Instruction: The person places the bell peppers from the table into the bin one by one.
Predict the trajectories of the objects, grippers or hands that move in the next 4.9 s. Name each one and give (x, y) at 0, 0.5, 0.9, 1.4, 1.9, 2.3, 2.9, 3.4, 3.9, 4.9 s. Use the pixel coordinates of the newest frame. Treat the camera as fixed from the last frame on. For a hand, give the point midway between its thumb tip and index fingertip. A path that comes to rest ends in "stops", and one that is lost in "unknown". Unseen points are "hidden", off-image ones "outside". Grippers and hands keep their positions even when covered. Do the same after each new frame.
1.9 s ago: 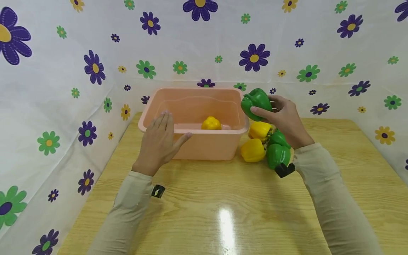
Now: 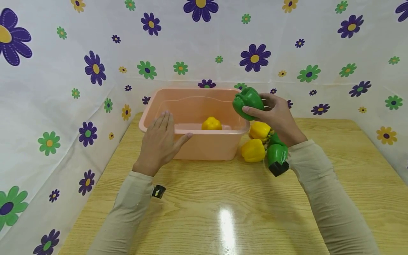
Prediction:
green bell pepper: (247, 103) (247, 102) (246, 103) (244, 103) (222, 128) stops
right hand: (240, 103) (238, 103) (237, 103) (236, 103) (239, 101) (241, 100) (249, 100) (258, 103) (267, 109) (271, 128)

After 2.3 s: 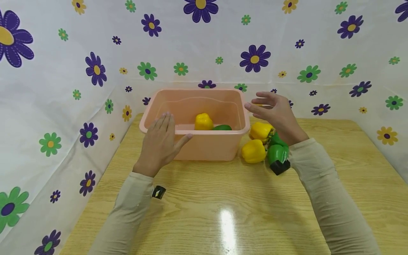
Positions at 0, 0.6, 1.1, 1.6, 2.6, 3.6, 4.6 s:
right hand: (241, 101) (249, 100) (258, 103) (267, 109) (271, 129) (271, 141) (270, 146)

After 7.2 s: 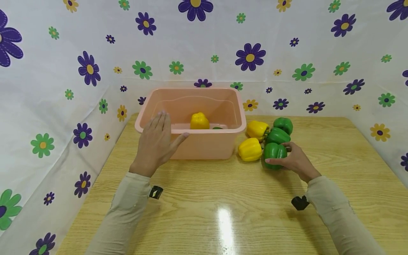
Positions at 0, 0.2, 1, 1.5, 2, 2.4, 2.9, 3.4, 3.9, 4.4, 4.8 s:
green bell pepper: (275, 156) (275, 156) (275, 156) (278, 153) (280, 146) (280, 140) (276, 131) (268, 120) (265, 112) (260, 108) (257, 105)
right hand: (265, 150) (265, 150) (265, 150) (268, 148) (269, 142) (269, 136) (264, 126) (259, 116) (256, 109) (252, 105) (248, 103)

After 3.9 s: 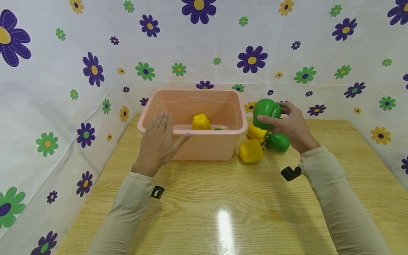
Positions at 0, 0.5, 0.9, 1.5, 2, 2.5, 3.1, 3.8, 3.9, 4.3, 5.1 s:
green bell pepper: (266, 114) (262, 110) (259, 106) (253, 104) (250, 104) (249, 104) (250, 105) (248, 105) (247, 105) (247, 105) (204, 126)
right hand: (258, 111) (254, 107) (250, 105) (246, 103) (243, 103) (242, 103) (242, 103) (241, 103) (241, 103) (241, 103) (243, 100)

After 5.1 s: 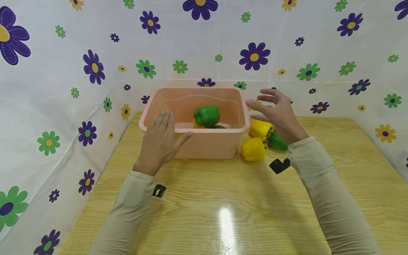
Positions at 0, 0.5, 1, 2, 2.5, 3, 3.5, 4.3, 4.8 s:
right hand: (245, 98) (249, 97) (254, 100) (256, 118) (254, 128) (253, 136) (251, 138) (247, 141) (246, 142)

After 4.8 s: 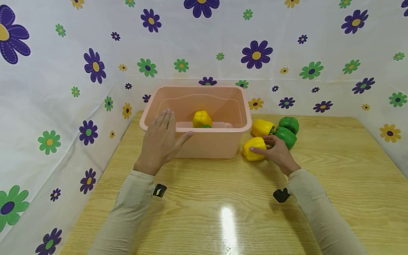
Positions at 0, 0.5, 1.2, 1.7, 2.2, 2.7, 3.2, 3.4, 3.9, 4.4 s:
yellow bell pepper: (254, 149) (254, 148) (255, 149) (254, 149) (254, 149) (255, 149) (255, 149) (256, 148) (258, 144) (262, 137)
right hand: (247, 142) (247, 142) (247, 142) (247, 142) (247, 143) (247, 143) (248, 143) (249, 142) (251, 137) (255, 131)

